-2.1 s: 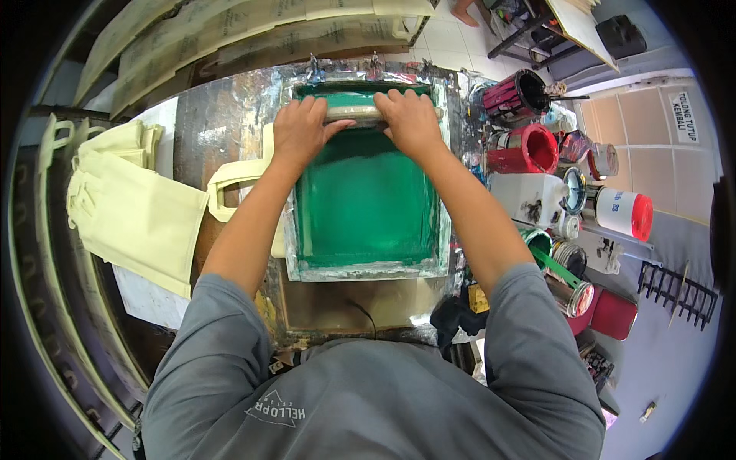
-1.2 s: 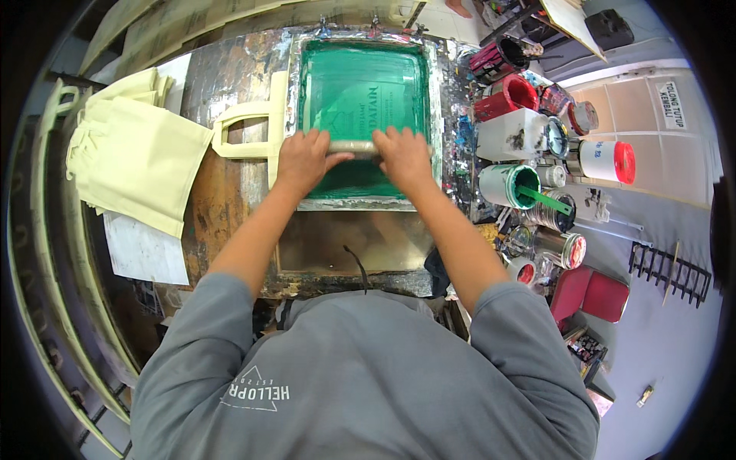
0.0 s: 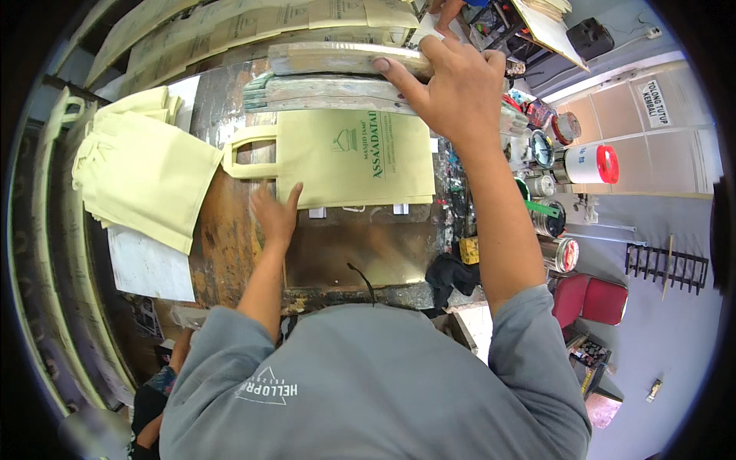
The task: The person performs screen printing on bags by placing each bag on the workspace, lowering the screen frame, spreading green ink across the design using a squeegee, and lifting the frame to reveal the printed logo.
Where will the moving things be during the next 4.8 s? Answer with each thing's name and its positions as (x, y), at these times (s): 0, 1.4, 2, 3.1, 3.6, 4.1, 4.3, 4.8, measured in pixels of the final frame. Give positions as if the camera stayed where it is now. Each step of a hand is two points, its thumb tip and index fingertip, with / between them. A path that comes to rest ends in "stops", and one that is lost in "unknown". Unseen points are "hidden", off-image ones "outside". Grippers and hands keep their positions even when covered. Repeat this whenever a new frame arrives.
wooden squeegee: (357, 60) (379, 32) (362, 139) (360, 84) (360, 94) (356, 172) (356, 183) (360, 197)
screen printing frame with green mesh: (362, 94) (380, 73) (368, 135) (366, 140) (366, 140) (366, 140) (366, 140) (374, 144)
pale yellow tote bag: hidden (352, 155) (285, 149) stops
left hand: (299, 184)/(266, 172) (392, 242)/(389, 192) (242, 199)/(301, 190) (331, 119)/(305, 113) (355, 101)/(328, 94) (352, 181)/(325, 172) (349, 194)/(324, 183) (312, 224)/(287, 196)
right hand: (380, 68)/(428, 67) (384, 24)/(433, 38) (393, 158)/(398, 125) (388, 97)/(385, 77) (383, 108)/(381, 88) (382, 184)/(378, 162) (383, 200)/(378, 177) (391, 206)/(383, 185)

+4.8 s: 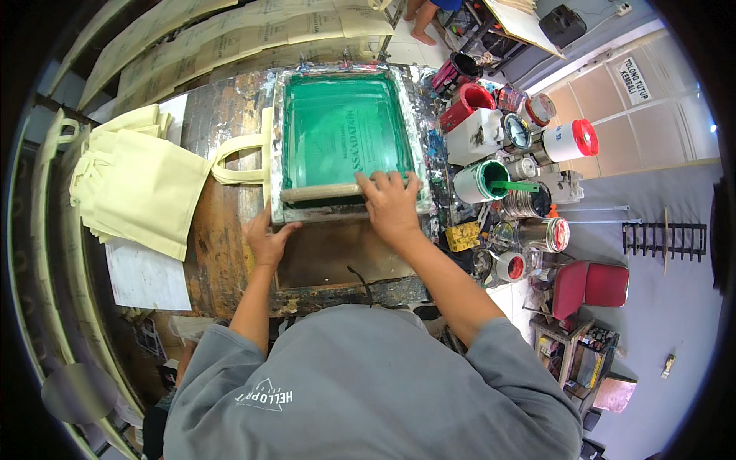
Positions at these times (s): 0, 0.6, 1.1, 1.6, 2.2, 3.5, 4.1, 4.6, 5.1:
wooden squeegee: (339, 192) (324, 24) (323, 34) (328, 30) (326, 95) (332, 86) (331, 105) (337, 177) (341, 198)
screen printing frame with green mesh: (347, 140) (339, 65) (330, 75) (341, 70) (324, 131) (341, 138) stops
pale yellow tote bag: (267, 159) (331, 151) (238, 166) (165, 201) (165, 201) hidden hidden hidden hidden
pale yellow tote bag: hidden hidden (352, 142) (337, 150) (267, 155) stops
left hand: (298, 225)/(272, 201) (275, 195)/(257, 198) (154, 190)/(151, 193) (371, 229)/(364, 186) (208, 186)/(264, 142) (323, 101)/(300, 73) (328, 110)/(303, 107) (333, 186)/(308, 181) (312, 227)/(277, 195)
right hand: (370, 198)/(359, 178) (339, 20)/(377, 15) (343, 26)/(378, 16) (345, 21)/(386, 21) (360, 107)/(377, 76) (358, 96)/(354, 78) (359, 112)/(352, 99) (366, 179)/(358, 169) (364, 209)/(363, 191)

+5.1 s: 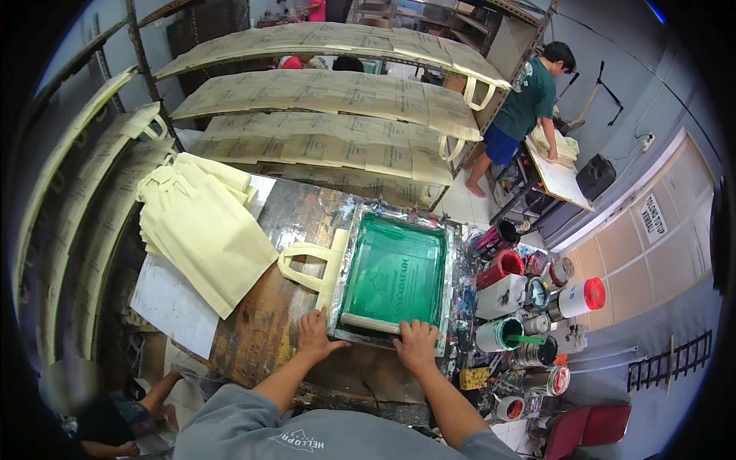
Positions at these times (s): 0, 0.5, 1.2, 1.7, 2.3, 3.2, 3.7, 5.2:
wooden squeegee: (382, 327) (410, 259) (421, 200) (422, 211) (427, 197) (391, 298) (394, 271) (392, 266)
screen printing frame with green mesh: (396, 276) (403, 248) (419, 227) (420, 236) (423, 227) (394, 275) (393, 281) (392, 283)
pale yellow tote bag: (333, 270) (333, 270) (391, 285) (251, 265) (293, 279) (293, 279) hidden hidden
pale yellow tote bag: hidden hidden hidden (397, 291) (395, 287) (333, 272) stops
left hand: (350, 342)/(330, 306) (360, 272)/(333, 245) (324, 292)/(318, 290) (176, 260)/(164, 260) (400, 365)/(399, 326) (303, 308)/(331, 325) (306, 313)/(333, 330) (388, 271)/(369, 260)
right hand: (398, 341)/(402, 326) (420, 272)/(443, 263) (434, 203)/(461, 213) (433, 214)/(459, 222) (436, 195)/(460, 205) (414, 317)/(420, 293) (415, 284)/(413, 271) (415, 278)/(412, 263)

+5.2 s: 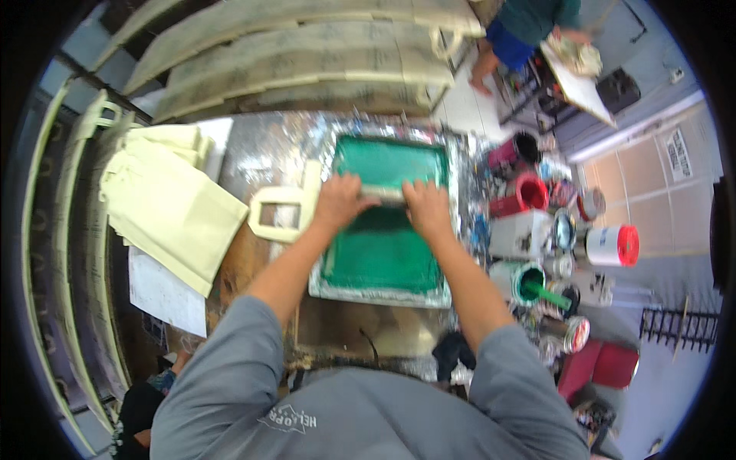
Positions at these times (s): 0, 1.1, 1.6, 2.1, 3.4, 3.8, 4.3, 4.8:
wooden squeegee: (382, 194) (381, 268) (390, 122) (397, 119) (393, 149) (386, 245) (381, 212) (388, 144)
screen printing frame with green mesh: (383, 216) (387, 213) (391, 166) (397, 166) (408, 193) (389, 208) stops
pale yellow tote bag: (311, 207) (311, 207) (311, 207) (339, 222) (142, 459) (142, 459) (142, 459) hidden
left hand: (377, 202)/(352, 192) (338, 294)/(311, 257) (325, 256)/(299, 245) (251, 218)/(249, 213) (327, 260)/(339, 205) (286, 269)/(329, 269) (295, 274)/(326, 274) (358, 215)/(336, 203)
right hand: (412, 207)/(406, 188) (406, 285)/(404, 258) (416, 129)/(456, 114) (417, 125)/(461, 129) (413, 169)/(450, 147) (410, 269)/(413, 244) (410, 225)/(404, 212) (412, 165)/(412, 143)

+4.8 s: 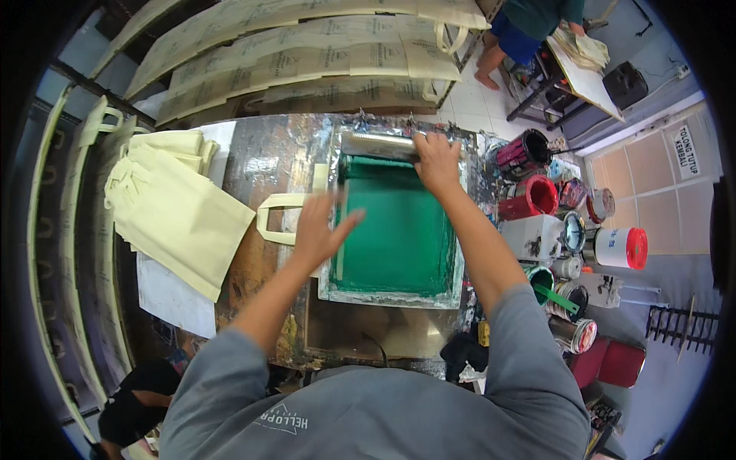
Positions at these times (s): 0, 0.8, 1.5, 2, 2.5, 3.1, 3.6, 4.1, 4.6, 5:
wooden squeegee: (393, 145) (385, 270) (387, 271) (391, 134) (406, 126) (409, 137) (399, 144) (410, 127) (399, 138) (407, 120)
screen printing frame with green mesh: (394, 219) (394, 219) (393, 227) (395, 179) (405, 169) (404, 168) (392, 171) (404, 163) (403, 188) (426, 171)
pale yellow tote bag: (319, 207) (319, 207) (319, 207) (388, 216) (275, 277) (166, 330) (166, 330) (166, 330) hidden hidden
bunch of pale yellow tote bags: (182, 222) (182, 222) (182, 222) (182, 222) (182, 222) (174, 213) (178, 201) (238, 203) (367, 221) (377, 218)
left hand: (365, 221)/(342, 209) (384, 273)/(359, 262) (336, 290)/(310, 255) (331, 252)/(310, 244) (209, 301)/(204, 281) (228, 260)/(211, 242) (224, 235)/(221, 225) (297, 221)/(294, 220) (448, 203)/(439, 197) (381, 208)/(389, 159)
right hand: (418, 166)/(418, 144) (411, 273)/(405, 262) (400, 280)/(420, 262) (419, 140)/(468, 136) (445, 130)/(475, 116) (449, 141)/(481, 135) (443, 145)/(473, 136) (437, 130)/(479, 133) (415, 137)/(466, 140) (416, 99)/(466, 126)

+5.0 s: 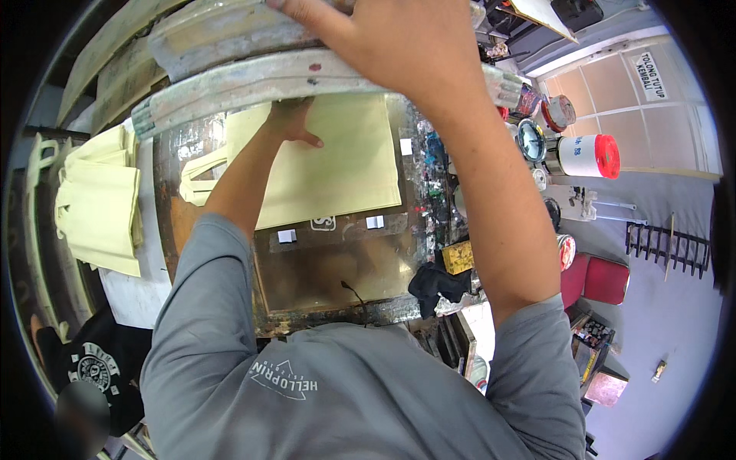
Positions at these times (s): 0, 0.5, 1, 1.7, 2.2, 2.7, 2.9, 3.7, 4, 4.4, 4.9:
wooden squeegee: (270, 25) (266, 39) (273, 65) (327, 210) (310, 96) (308, 71) (309, 89) (322, 215) (319, 224) (271, 89) (261, 35)
screen printing frame with green mesh: (316, 78) (297, 80) (297, 107) (327, 149) (329, 155) (325, 152) (325, 152) (325, 152) (324, 159) (311, 119) (301, 78)
bunch of pale yellow tote bags: (316, 161) (328, 163) (243, 178) stops
pale yellow tote bag: hidden hidden hidden hidden hidden hidden hidden hidden hidden (294, 212) (298, 176)
left hand: (315, 148)/(314, 96) (330, 151)/(329, 97) (292, 235)/(260, 176) (239, 245)/(277, 232) (264, 241)/(291, 268) (309, 79)/(281, 75) (310, 98)/(281, 95) (313, 238)/(278, 205) (285, 251)/(253, 226) (260, 200)/(219, 189) (240, 203)/(236, 206)
right hand: outside/(352, 15) outside/(354, 8) (298, 76)/(364, 49) (360, 211)/(351, 200) (343, 105)/(335, 85) (338, 73)/(329, 62) (341, 92)/(331, 82) (354, 222)/(346, 204) (335, 234)/(349, 211) (302, 92)/(365, 75) (286, 27)/(363, 25)

